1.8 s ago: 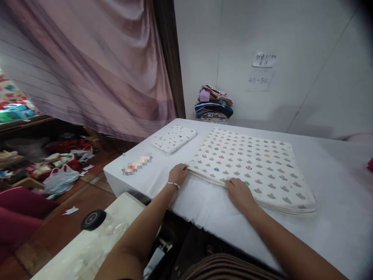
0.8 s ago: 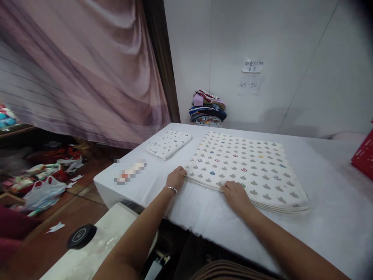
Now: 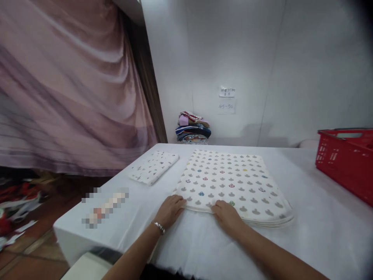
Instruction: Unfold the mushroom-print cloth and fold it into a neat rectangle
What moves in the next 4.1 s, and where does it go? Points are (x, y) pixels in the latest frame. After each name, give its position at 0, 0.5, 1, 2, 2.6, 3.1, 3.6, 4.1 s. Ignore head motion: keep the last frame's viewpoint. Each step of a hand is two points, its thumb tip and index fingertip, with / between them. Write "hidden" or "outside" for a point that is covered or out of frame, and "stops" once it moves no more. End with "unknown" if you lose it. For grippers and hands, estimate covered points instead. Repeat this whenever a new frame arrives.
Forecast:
white mushroom-print cloth: (227, 177) (221, 174) stops
left hand: (182, 207)/(187, 203) (177, 202)/(189, 198) (177, 205)/(187, 199) (272, 221)/(276, 218) (293, 217)/(286, 219) (282, 207)/(283, 215) (282, 209)/(285, 218) (283, 210)/(285, 219)
right hand: (218, 213)/(216, 216) (214, 213)/(214, 212) (249, 216)/(242, 207) (306, 216)/(303, 216) (295, 215)/(289, 217) (292, 213)/(290, 217) (292, 213)/(296, 217) (297, 209)/(300, 211)

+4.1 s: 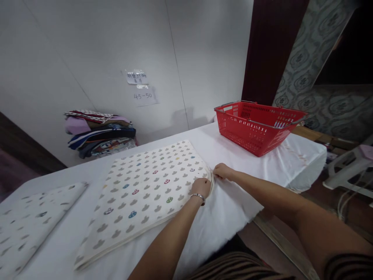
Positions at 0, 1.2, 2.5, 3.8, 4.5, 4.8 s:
right hand: (215, 174)/(215, 175) (213, 183)/(216, 185) (212, 182)/(217, 185) (214, 180)/(219, 184) (213, 179)/(218, 183) (212, 177)/(216, 182)

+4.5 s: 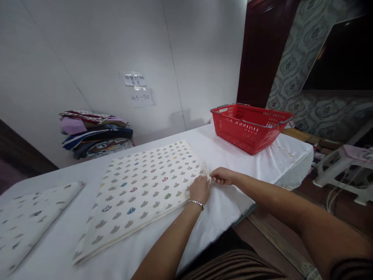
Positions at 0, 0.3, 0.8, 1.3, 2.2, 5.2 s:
white mushroom-print cloth: (147, 183) (148, 183) (149, 183) (151, 182) (157, 178) hidden
left hand: (208, 181)/(209, 181) (207, 183)/(208, 180) (207, 186)/(209, 182) (192, 198)/(195, 194) (180, 206)/(184, 202) (144, 178)/(142, 173)
right hand: (210, 176)/(214, 178) (209, 173)/(213, 178) (209, 180)/(211, 180) (211, 180)/(212, 181) (211, 179)/(212, 170) unknown

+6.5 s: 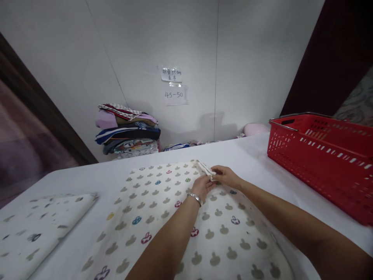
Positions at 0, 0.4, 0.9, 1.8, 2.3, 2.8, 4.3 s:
white mushroom-print cloth: (180, 214) (179, 213) (179, 213) (184, 211) (192, 210) (194, 210) (176, 217)
left hand: (213, 176)/(213, 175) (215, 173)/(212, 172) (216, 170)/(213, 169) (199, 176)/(197, 169) (129, 174)/(128, 179) (134, 171)/(129, 172) (136, 252)/(136, 227)
right hand: (213, 176)/(210, 172) (216, 171)/(210, 166) (218, 172)/(210, 164) (224, 156)/(221, 147) (221, 159)/(220, 153) (220, 158)/(218, 153) (232, 214)/(229, 199)

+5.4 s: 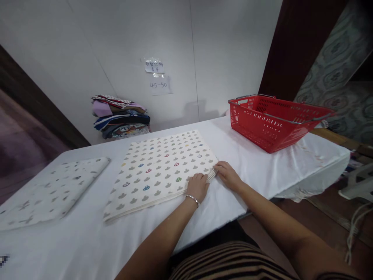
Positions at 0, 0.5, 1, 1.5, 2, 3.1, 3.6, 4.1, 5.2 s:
left hand: (208, 183)/(208, 178) (211, 173)/(212, 177) (210, 173)/(211, 177) (212, 172)/(213, 173) (214, 173)/(214, 175) (213, 171)/(213, 174) (214, 172)/(215, 172) (214, 172)/(215, 173) (218, 175)/(216, 173)

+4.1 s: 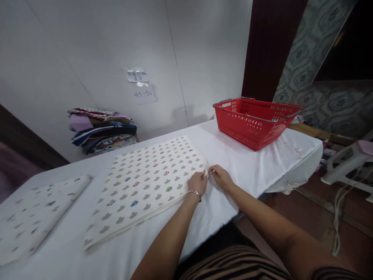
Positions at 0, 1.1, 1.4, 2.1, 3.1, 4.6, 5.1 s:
left hand: (205, 176)/(206, 178) (209, 179)/(207, 178) (207, 178)/(208, 176) (181, 197)/(185, 188) (191, 192)/(193, 190) (195, 192)/(198, 193) (195, 192)/(196, 192)
right hand: (212, 172)/(208, 172) (212, 174)/(209, 175) (213, 174)/(206, 170) (212, 176)/(208, 176) (209, 178)/(205, 176) (209, 180)/(205, 179) (206, 184)/(204, 183)

